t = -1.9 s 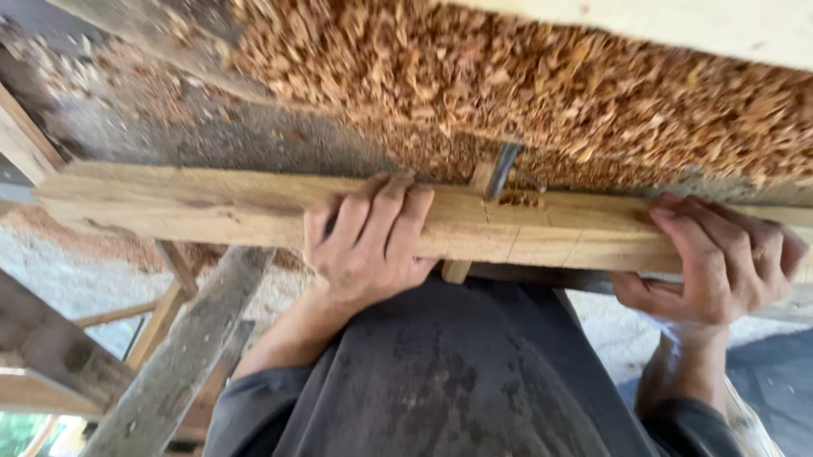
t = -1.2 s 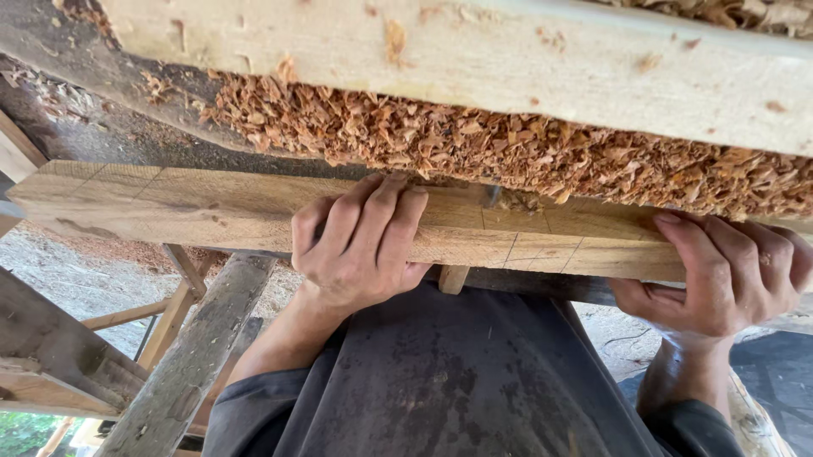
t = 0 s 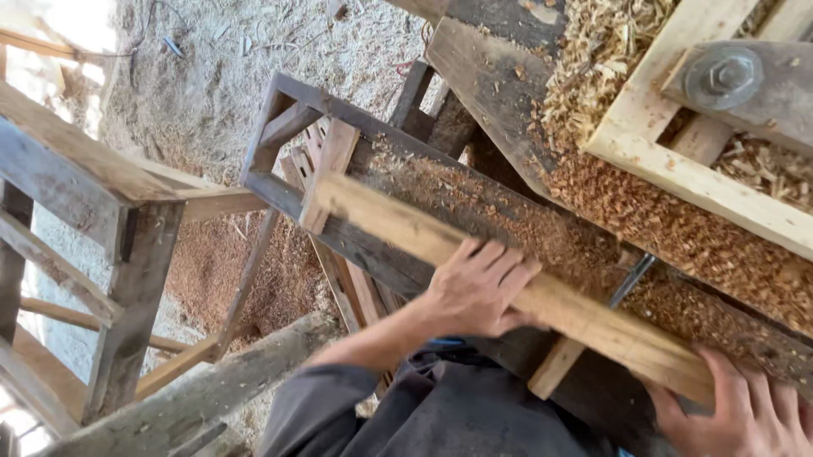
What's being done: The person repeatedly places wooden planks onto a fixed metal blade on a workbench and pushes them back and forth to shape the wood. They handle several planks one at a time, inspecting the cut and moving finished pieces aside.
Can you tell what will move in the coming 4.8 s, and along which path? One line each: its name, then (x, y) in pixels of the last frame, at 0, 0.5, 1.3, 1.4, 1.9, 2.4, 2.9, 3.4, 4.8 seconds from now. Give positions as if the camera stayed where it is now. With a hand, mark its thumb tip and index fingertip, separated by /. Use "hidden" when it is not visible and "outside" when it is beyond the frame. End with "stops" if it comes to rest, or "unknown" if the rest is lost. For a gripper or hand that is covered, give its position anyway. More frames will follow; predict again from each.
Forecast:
light wooden plank with slots: (584, 320) (618, 328) (619, 329) (618, 328) (623, 327) (601, 351) (590, 377) outside (779, 371)
left hand: (538, 322)/(530, 259) (558, 315)/(566, 257) (584, 340)/(578, 274) (583, 333)/(578, 267) (573, 328)/(574, 265) (541, 331)/(547, 294) (427, 277)/(410, 238) (502, 326)/(523, 302) (536, 277)/(562, 265)
right hand: (649, 375)/(705, 352) (666, 381)/(734, 374) (689, 393)/(750, 379) (682, 390)/(742, 375) (677, 377)/(752, 358) (654, 396)/(712, 392) (674, 441)/(713, 453) (608, 419)/(675, 396) (641, 358)/(663, 342)

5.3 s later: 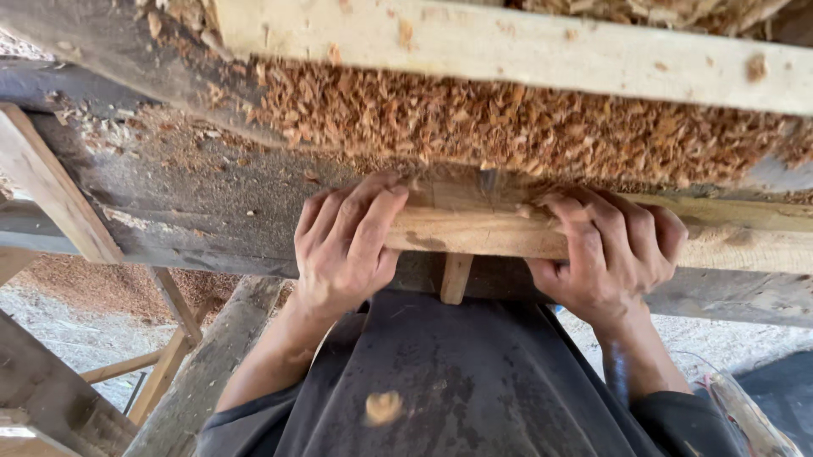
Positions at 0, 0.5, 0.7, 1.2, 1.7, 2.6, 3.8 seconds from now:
light wooden plank with slots: (699, 236) (678, 259) (679, 237) (685, 224) (699, 218) (688, 225) (696, 251)
left hand: (379, 210)/(391, 186) (384, 248)/(397, 224) (384, 233)/(401, 211) (394, 217)/(405, 201) (389, 203)/(406, 181) (406, 220)/(415, 207) (415, 235)/(423, 216)
right hand: (549, 220)/(560, 196) (552, 249)/(555, 228) (545, 245)/(556, 223) (549, 241)/(559, 217) (553, 226)/(571, 198) (552, 244)/(568, 221) (565, 252)/(577, 228)

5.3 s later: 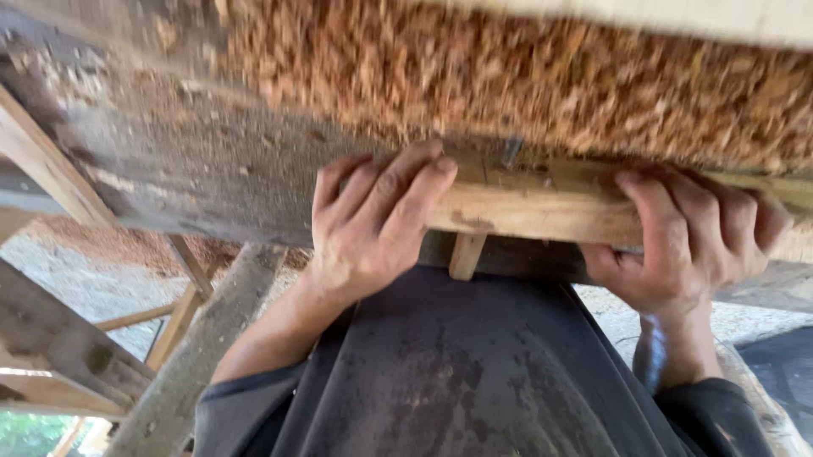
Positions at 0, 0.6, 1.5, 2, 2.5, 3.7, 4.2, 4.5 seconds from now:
light wooden plank with slots: (769, 218) (763, 233) (769, 218) (782, 252) (796, 261) (737, 260) (738, 249) (772, 258)
left hand: (428, 179)/(444, 157) (430, 211)/(444, 195) (434, 190)/(449, 176) (442, 200)/(458, 171) (438, 194)/(457, 171) (384, 209)/(407, 194) (387, 183)/(404, 169) (402, 178)/(422, 161)
right hand: (586, 221)/(631, 176) (594, 235)/(623, 209) (609, 228)/(636, 198) (596, 224)/(619, 188) (614, 220)/(645, 180) (560, 228)/(584, 206) (568, 209)/(592, 176) (587, 217)/(613, 186)

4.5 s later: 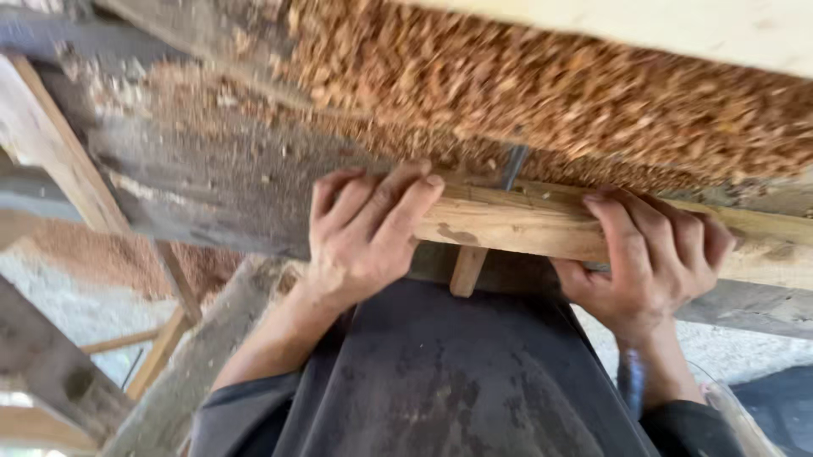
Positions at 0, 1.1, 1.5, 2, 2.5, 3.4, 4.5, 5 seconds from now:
light wooden plank with slots: (737, 246) (774, 240) outside (666, 173) (574, 184) (279, 218) (236, 222) (236, 222)
left hand: (409, 177)/(429, 160) (526, 276)/(563, 253) (598, 399)/(639, 391) (343, 333)/(333, 289) (257, 341)/(223, 355) (285, 386)/(251, 366) unknown
right hand: (575, 222)/(597, 193) (635, 296)/(711, 275) (721, 399)/outside (630, 363)/(633, 349) (771, 422)/(704, 344) outside (545, 363)/(557, 327) (540, 381)/(562, 342)

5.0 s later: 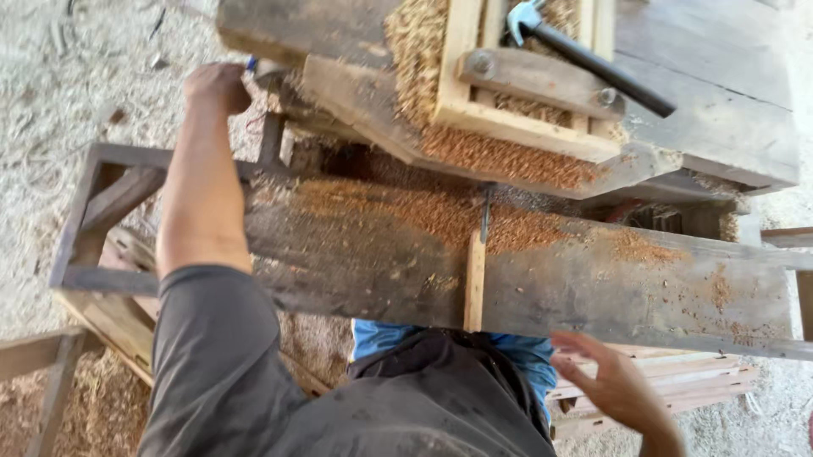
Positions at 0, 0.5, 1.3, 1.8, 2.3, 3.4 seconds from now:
right hand: (558, 355)/(557, 332) (680, 168)/(620, 133) (484, 317)/(436, 300) outside outside outside

